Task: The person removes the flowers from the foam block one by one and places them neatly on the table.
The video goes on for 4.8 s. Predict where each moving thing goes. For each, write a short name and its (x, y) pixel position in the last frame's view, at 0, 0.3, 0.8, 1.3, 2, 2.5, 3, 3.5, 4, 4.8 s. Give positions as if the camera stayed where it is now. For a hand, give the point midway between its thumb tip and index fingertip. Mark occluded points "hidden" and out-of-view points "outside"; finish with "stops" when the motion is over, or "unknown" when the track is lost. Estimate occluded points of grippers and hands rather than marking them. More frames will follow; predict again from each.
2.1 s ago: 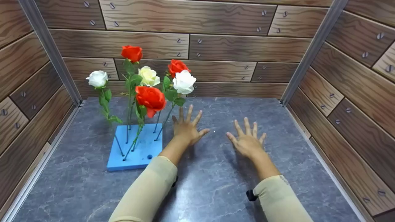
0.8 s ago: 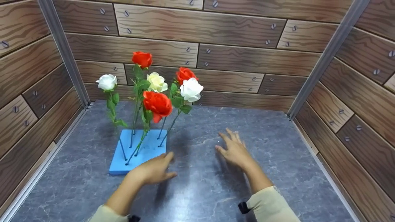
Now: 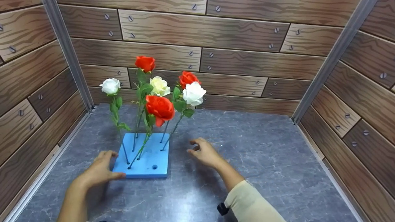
white rose: (183, 114) (183, 114) (183, 114) (184, 114) (198, 108) (212, 102) (215, 103) (205, 112) (197, 126) (190, 139)
right hand: (194, 148) (184, 146) (172, 146) (171, 146) (181, 139) (196, 137) (204, 143) (204, 151) (203, 161) (199, 169)

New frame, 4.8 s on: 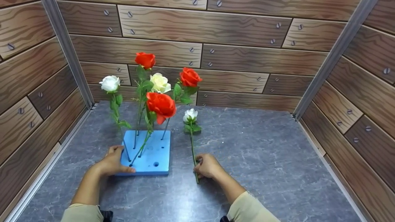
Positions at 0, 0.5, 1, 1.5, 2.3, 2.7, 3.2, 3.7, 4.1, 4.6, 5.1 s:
white rose: (191, 136) (188, 137) (181, 127) stops
red rose: (179, 97) (179, 97) (179, 97) (179, 97) (179, 97) (179, 97) (181, 99) (179, 98) (186, 99) (187, 91) (191, 92)
right hand: (200, 166) (199, 166) (197, 157) (185, 147) (173, 134) (171, 135) (169, 136) (169, 135) (172, 133) (176, 130) (182, 132)

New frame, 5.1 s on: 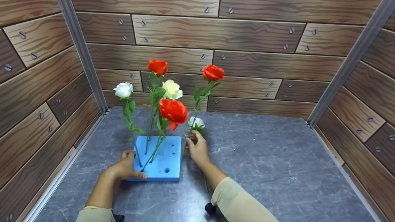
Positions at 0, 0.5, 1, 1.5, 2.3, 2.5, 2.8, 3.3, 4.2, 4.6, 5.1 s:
red rose: (202, 99) (202, 102) (204, 110) (208, 118) (215, 130) (217, 133) (217, 140) (216, 145) stops
right hand: (193, 138) (197, 143) (203, 149) (212, 158) (223, 167) (225, 169) (227, 171) (226, 174) (225, 175) (226, 174) (222, 168)

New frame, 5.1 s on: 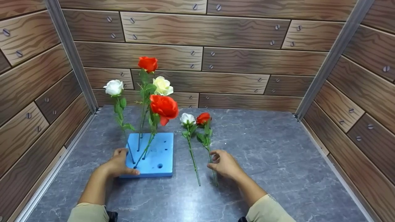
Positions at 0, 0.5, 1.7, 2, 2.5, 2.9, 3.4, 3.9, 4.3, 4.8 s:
large red rose: (154, 129) (154, 129) (154, 129) (154, 129) (154, 129) (155, 131) (158, 131) (167, 127) (175, 122) (180, 118)
right hand: (214, 161) (200, 154) (159, 155) (152, 156) (146, 160) (145, 161) (146, 161) (148, 158) (153, 155) (159, 151)

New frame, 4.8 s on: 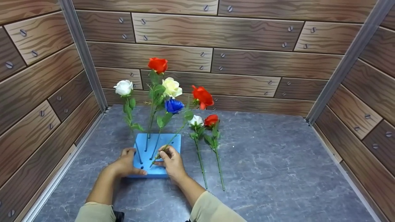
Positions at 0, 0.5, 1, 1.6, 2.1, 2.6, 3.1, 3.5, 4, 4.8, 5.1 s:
large red rose: (188, 119) (195, 118) (201, 117) (203, 121) (214, 125) (223, 127) (235, 133) (236, 141) (232, 143) stops
right hand: (166, 153) (175, 149) (187, 151) (200, 157) (214, 160) (227, 162) (237, 164) (241, 168) (241, 171) (242, 167) (238, 160)

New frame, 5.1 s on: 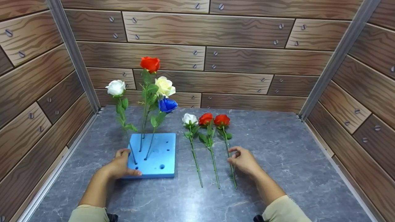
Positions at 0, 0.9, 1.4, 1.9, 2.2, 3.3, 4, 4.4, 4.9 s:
blue rose: (157, 121) (157, 121) (157, 121) (157, 121) (158, 121) (164, 132) (166, 130) (172, 125) (176, 124)
right hand: (232, 158) (187, 147) (171, 145) (160, 144) (157, 146) (158, 152) (159, 151) (162, 147) (165, 145)

